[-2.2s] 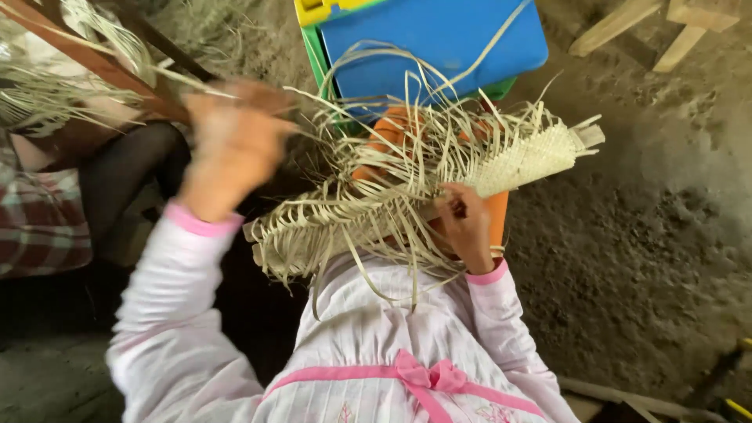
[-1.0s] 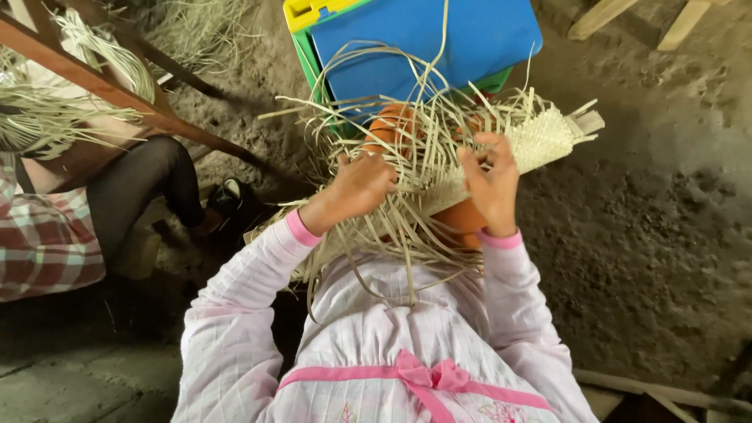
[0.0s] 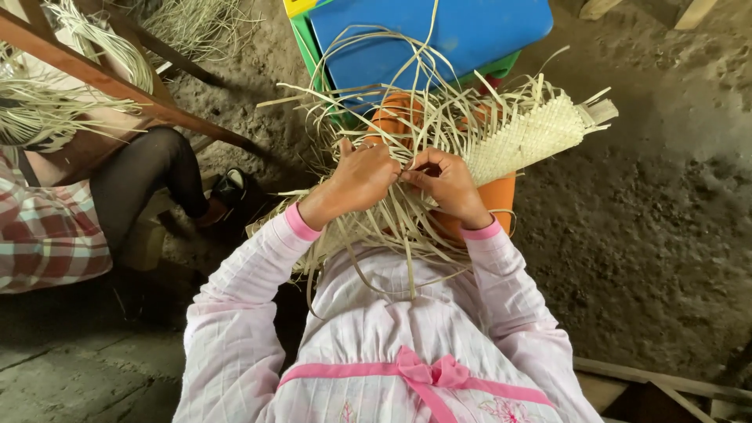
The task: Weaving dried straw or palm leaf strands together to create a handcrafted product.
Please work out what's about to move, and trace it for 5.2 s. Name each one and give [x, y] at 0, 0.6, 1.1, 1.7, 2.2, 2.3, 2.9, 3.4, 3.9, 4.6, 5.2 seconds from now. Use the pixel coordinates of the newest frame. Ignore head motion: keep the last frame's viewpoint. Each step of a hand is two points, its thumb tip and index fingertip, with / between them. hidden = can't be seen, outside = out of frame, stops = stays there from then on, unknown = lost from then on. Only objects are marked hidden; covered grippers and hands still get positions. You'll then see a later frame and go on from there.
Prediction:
left hand: [395, 172]/[383, 186] [393, 174]/[378, 191] [398, 178]/[381, 189] [406, 182]/[387, 190] [408, 188]/[387, 200] [407, 184]/[387, 199] [399, 186]/[386, 199] [398, 186]/[396, 196] [409, 188]/[403, 194] [413, 184]/[390, 192] [413, 186]/[395, 197]
right hand: [403, 177]/[410, 171] [404, 185]/[405, 186] [404, 198]/[398, 199] [414, 204]/[413, 201] [407, 199]/[407, 200] [409, 200]/[408, 202] [420, 182]/[414, 184] [419, 178]/[426, 174] [405, 214]/[407, 212] [416, 201]/[418, 195] [414, 205]/[417, 210]

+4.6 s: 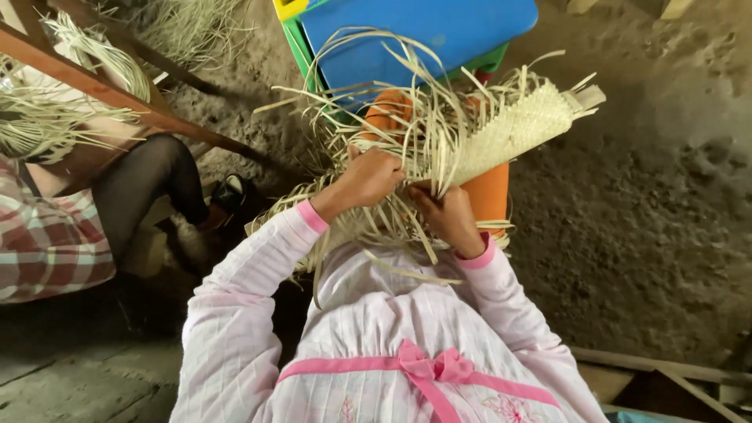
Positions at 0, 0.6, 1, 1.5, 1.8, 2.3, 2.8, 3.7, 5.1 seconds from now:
left hand: [405, 176]/[384, 184] [406, 178]/[389, 189] [397, 188]/[389, 190] [402, 183]/[388, 192] [408, 185]/[391, 193] [412, 179]/[393, 191] [416, 183]/[395, 195] [409, 190]/[396, 191] [419, 175]/[401, 183]
right hand: [409, 192]/[411, 186] [407, 195]/[411, 200] [435, 171]/[441, 163] [420, 177]/[422, 172] [411, 203]/[413, 202] [437, 203]/[450, 183] [407, 198]/[405, 208] [426, 177]/[424, 178] [428, 190]/[429, 199]

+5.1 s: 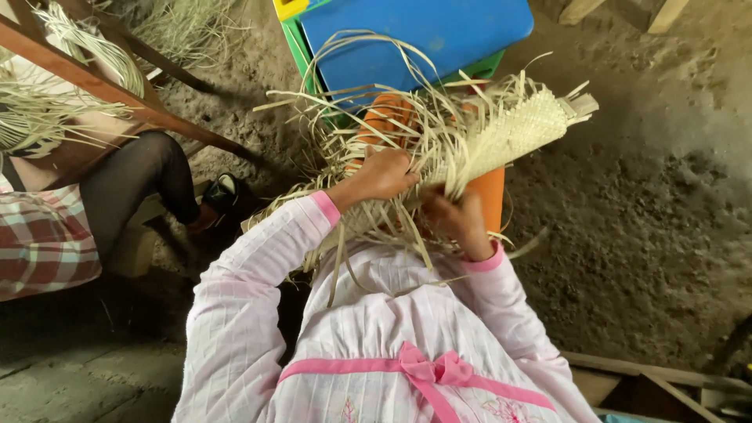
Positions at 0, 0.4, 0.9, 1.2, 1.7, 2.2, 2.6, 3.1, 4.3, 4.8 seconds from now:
left hand: [418, 174]/[400, 182] [418, 176]/[401, 184] [419, 182]/[403, 184] [412, 174]/[399, 179] [414, 174]/[403, 177] [413, 173]/[399, 181] [424, 177]/[405, 179] [424, 168]/[404, 176] [414, 167]/[402, 170] [420, 157]/[410, 161]
right hand: [427, 188]/[428, 197] [414, 194]/[415, 201] [441, 166]/[448, 157] [431, 174]/[433, 169] [425, 175]/[431, 167] [432, 177]/[437, 171] [419, 199]/[428, 188] [415, 200]/[424, 189] outside/[717, 275] [626, 194]/[626, 193]

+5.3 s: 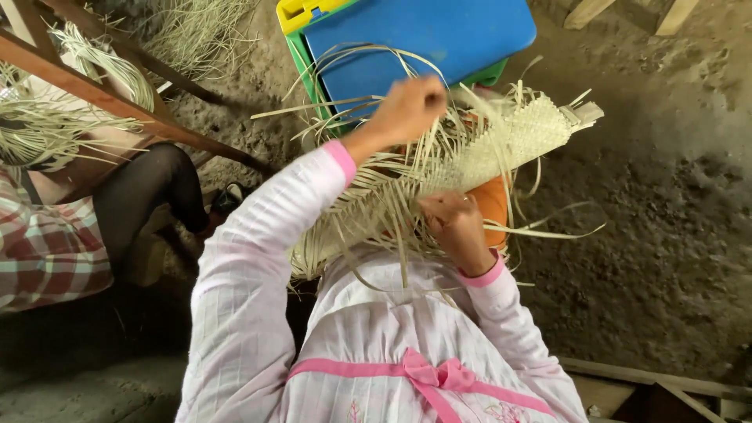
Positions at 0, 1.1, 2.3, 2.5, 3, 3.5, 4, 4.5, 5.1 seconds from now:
left hand: [445, 101]/[437, 112] [398, 184]/[393, 184] [405, 172]/[393, 183] [408, 183]/[402, 184] [406, 181]/[404, 179] [407, 188]/[413, 182] [407, 190]/[405, 195] [411, 167]/[396, 172] [413, 175]/[396, 177]
right hand: [424, 207]/[417, 200] [430, 190]/[429, 188] [420, 199]/[422, 193] [420, 186]/[422, 183] [414, 179]/[416, 182] [404, 214]/[412, 210] [406, 223]/[415, 214] [420, 218]/[431, 219] [417, 182]/[425, 177]

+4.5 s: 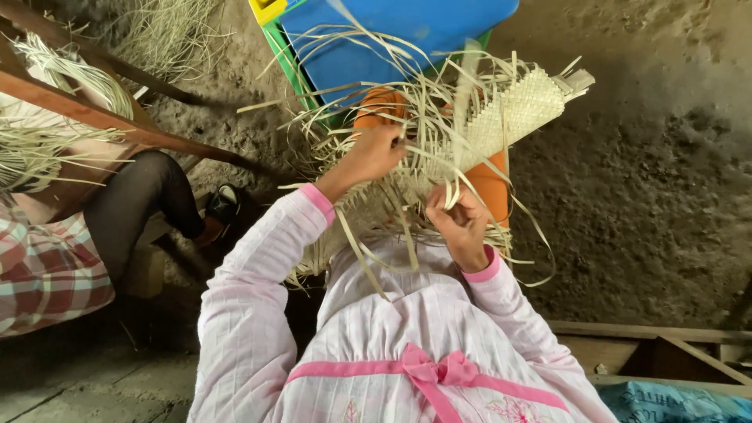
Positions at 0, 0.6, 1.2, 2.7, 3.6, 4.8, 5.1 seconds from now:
left hand: [408, 153]/[394, 160] [411, 161]/[394, 165] [423, 179]/[415, 180] [421, 163]/[407, 169] [429, 117]/[427, 112] [406, 16]/outside [448, 259]/[452, 217]
right hand: [424, 204]/[435, 204] [416, 168]/[424, 162] [423, 211]/[433, 202] [426, 182]/[431, 179] [516, 169]/[520, 174] [593, 181]/[588, 182] [460, 172]/[460, 167]

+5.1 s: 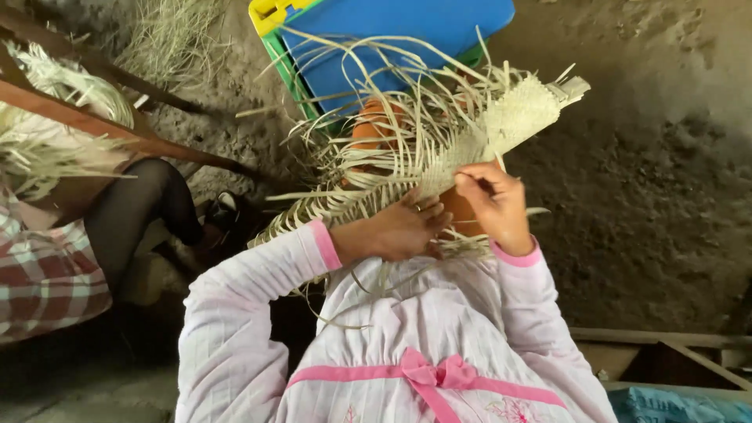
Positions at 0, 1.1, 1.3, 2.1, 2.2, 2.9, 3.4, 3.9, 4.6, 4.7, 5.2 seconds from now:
left hand: [444, 264]/[448, 222] [383, 175]/[375, 183] [380, 176]/[380, 181] [379, 172]/[379, 179] [380, 171]/[380, 181] [389, 171]/[380, 181] [393, 177]/[386, 187] [384, 182]/[381, 192] [389, 180]/[386, 189] [391, 179]/[389, 190] [396, 173]/[385, 185]
right hand: [455, 177]/[455, 172] [393, 165]/[386, 157] [390, 169]/[384, 158] [391, 178]/[394, 175] [394, 188]/[396, 184] [411, 197]/[408, 192] [394, 188]/[393, 198] [408, 161]/[408, 160] [402, 180]/[409, 178] [400, 198]/[406, 193] [421, 186]/[422, 177]

